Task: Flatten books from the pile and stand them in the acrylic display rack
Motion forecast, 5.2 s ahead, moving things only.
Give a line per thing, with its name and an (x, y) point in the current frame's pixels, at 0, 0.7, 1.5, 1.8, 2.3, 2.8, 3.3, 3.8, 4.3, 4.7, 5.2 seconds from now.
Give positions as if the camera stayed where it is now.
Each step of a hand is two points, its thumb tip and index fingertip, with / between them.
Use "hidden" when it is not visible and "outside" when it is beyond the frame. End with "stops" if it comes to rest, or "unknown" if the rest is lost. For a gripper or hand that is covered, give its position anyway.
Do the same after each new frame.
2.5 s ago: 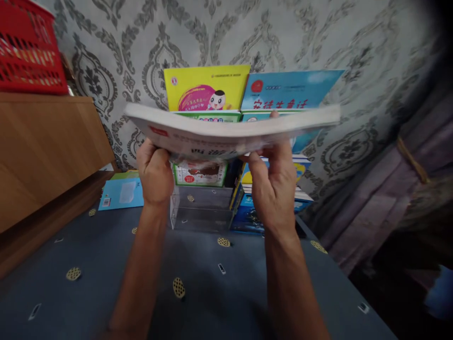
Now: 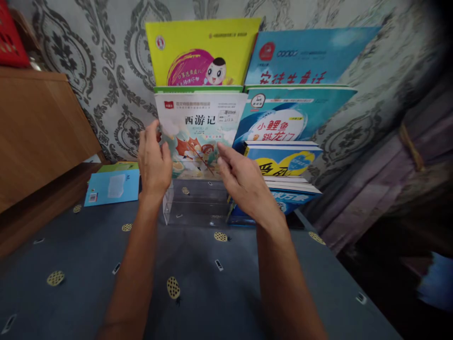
left hand: (171, 138)/(163, 120) (167, 143)/(163, 119) (165, 144)/(164, 128) (165, 144)/(164, 129) (166, 144)/(165, 129) (165, 145)/(165, 131) (163, 144)/(164, 129) (157, 147)/(165, 138) (159, 147)/(168, 141) (160, 146)/(169, 146) (160, 147)/(167, 145)
right hand: (217, 157)/(209, 143) (224, 152)/(216, 136) (220, 150)/(227, 133) (219, 149)/(228, 136) (220, 149)/(225, 140) (223, 147)/(225, 140) (221, 149)/(223, 140) (216, 156)/(217, 153) (210, 159)/(212, 156) (210, 153)/(221, 148) (211, 155)/(223, 146)

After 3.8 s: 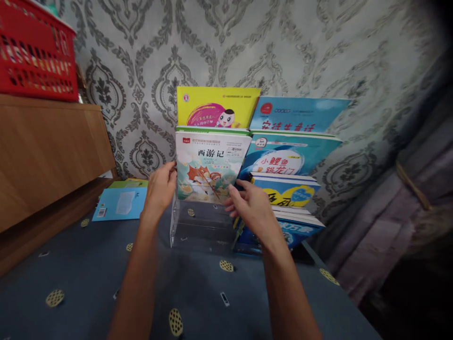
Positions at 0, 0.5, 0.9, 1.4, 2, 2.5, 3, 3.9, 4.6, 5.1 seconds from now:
small blue book with a girl on the cover: (122, 203) (122, 203) (122, 203) (122, 203) (122, 203) (122, 203) (122, 203) (121, 203) (112, 239) (122, 250)
left hand: (173, 171)/(180, 164) (174, 171)/(182, 167) (175, 171)/(182, 171) (175, 172)/(181, 170) (163, 172)/(172, 162) (171, 172)/(180, 159) (150, 175)/(159, 162) (143, 213)/(129, 206) (127, 264)/(132, 250) (108, 239)/(107, 231)
right hand: (225, 184)/(225, 180) (220, 186)/(220, 183) (220, 182)/(229, 176) (221, 183)/(230, 175) (164, 229)/(160, 225) (159, 275)/(158, 261) unknown

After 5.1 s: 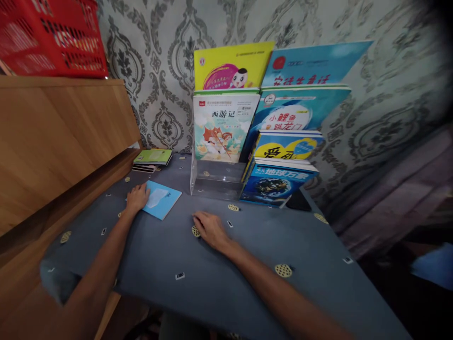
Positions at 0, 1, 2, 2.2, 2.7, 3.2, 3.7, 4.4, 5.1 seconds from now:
small blue book with a girl on the cover: (158, 198) (180, 226) (243, 252) (241, 251) (241, 251) (241, 251) (250, 262) (262, 282) (262, 278)
left hand: (148, 188)/(146, 184) (173, 218)/(169, 207) (233, 237)/(228, 229) (238, 238)/(238, 227) (225, 233)/(223, 222) (223, 232)/(223, 222) (231, 244)/(229, 232) (239, 265)/(234, 251) (280, 325)/(262, 272)
right hand: (194, 218)/(191, 219) (203, 242)/(198, 240) (259, 241)/(249, 232) (243, 245)/(234, 232) (250, 244)/(244, 227) (259, 245)/(252, 227) (271, 253)/(261, 236) (293, 278)/(281, 258) (270, 245)/(260, 229)

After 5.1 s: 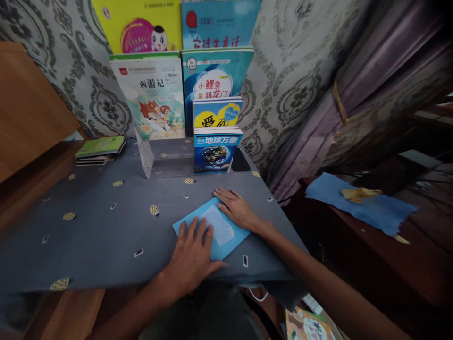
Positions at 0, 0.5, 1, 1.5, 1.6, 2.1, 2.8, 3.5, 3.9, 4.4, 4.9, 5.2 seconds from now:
small blue book with a girl on the cover: (212, 230) (217, 239) (218, 215) (214, 213) (215, 212) (214, 211) (217, 212) (214, 211) (215, 211) (215, 220) (212, 223) (211, 224)
left hand: (222, 258)/(211, 225) (226, 285)/(220, 237) (209, 239)/(215, 219) (198, 254)/(204, 239) (197, 255)/(204, 239) (202, 243)/(204, 227) (200, 215)/(201, 208) (199, 216)/(201, 206) (199, 215)/(201, 207) (193, 208)/(201, 202) (195, 200)/(204, 189) (195, 200)/(204, 191)
right hand: (218, 204)/(211, 193) (229, 215)/(222, 202) (230, 204)/(226, 193) (182, 237)/(170, 227) (177, 238)/(167, 228) (187, 208)/(182, 199) (199, 200)/(188, 191) (226, 214)/(223, 198) (232, 200)/(229, 192) (236, 213)/(239, 213) (207, 197)/(202, 191) (205, 195)/(200, 189)

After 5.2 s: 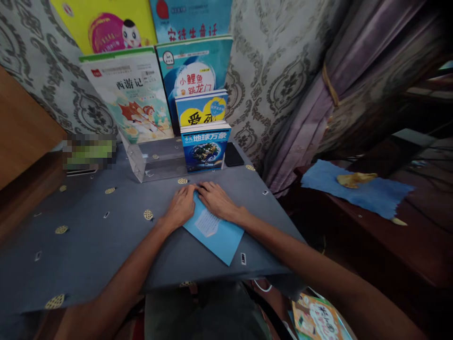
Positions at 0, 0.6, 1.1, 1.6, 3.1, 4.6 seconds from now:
small blue book with a girl on the cover: (207, 224) (211, 221) (211, 219) (210, 222) (184, 197) (204, 214)
left hand: (189, 200)/(198, 191) (205, 204)/(204, 192) (250, 241)/(250, 221) (216, 261)/(222, 225) (169, 192)/(176, 189) (177, 199)/(183, 197)
right hand: (199, 195)/(194, 189) (241, 209)/(233, 201) (245, 208)/(234, 201) (243, 214)/(229, 206) (207, 207)/(204, 208) (185, 199)/(176, 189)

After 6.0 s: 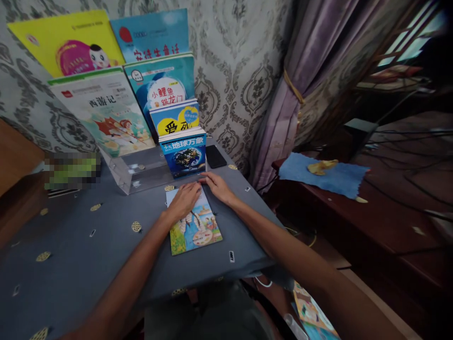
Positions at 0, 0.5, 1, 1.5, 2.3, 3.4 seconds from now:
left hand: (200, 192)/(202, 192) (200, 197)/(204, 191) (204, 210)/(208, 202) (212, 241)/(222, 233) (181, 228)/(186, 211) (177, 228)/(183, 215)
right hand: (204, 177)/(197, 174) (203, 178)/(196, 176) (202, 179)/(196, 178) (203, 179)/(196, 178) (180, 233)/(169, 217) (200, 229)/(196, 209)

